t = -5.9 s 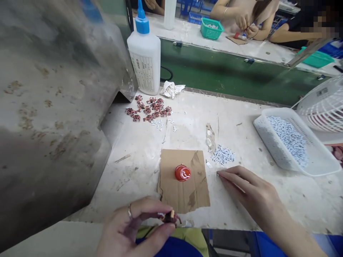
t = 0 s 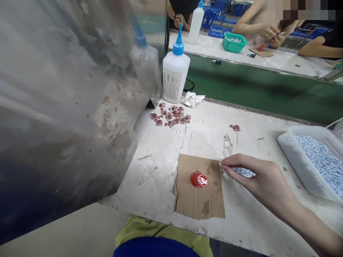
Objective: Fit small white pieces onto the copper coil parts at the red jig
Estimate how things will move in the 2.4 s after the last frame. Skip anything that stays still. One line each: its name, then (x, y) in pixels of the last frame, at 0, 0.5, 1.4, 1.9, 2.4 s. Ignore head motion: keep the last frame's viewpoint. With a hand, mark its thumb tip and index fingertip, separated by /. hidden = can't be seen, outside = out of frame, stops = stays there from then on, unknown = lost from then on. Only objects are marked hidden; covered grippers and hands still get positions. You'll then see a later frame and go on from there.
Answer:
copper coil part: hidden hidden (179, 199) (190, 200) (195, 203)
small white piece: (220, 163) (225, 159) (206, 179) (210, 192) (199, 200)
right hand: (225, 165)/(224, 167) (230, 162)/(227, 162) (217, 181)/(209, 183) (217, 196)/(213, 197) (206, 205)/(198, 203)

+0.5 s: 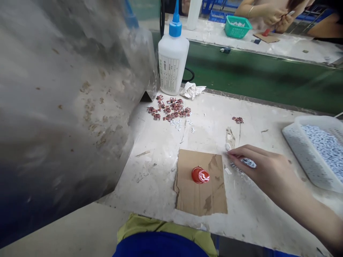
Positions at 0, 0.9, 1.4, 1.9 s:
copper coil part: hidden (179, 197) (191, 198) (196, 201)
small white piece: (228, 153) (208, 176) (213, 190) (201, 199)
right hand: (233, 156)/(230, 156) (220, 177)/(211, 180) (220, 193)/(217, 195) (209, 204)/(200, 203)

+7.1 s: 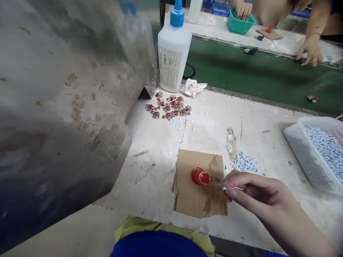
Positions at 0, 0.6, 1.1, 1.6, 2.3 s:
copper coil part: hidden (188, 216) (189, 218) (195, 222) (199, 225)
small white piece: (224, 188) (198, 217) (194, 216) (200, 220) (208, 226)
right hand: (223, 187)/(224, 194) (208, 221)/(200, 222) (203, 224)/(196, 223) (220, 236)/(199, 228) (213, 235)/(205, 218)

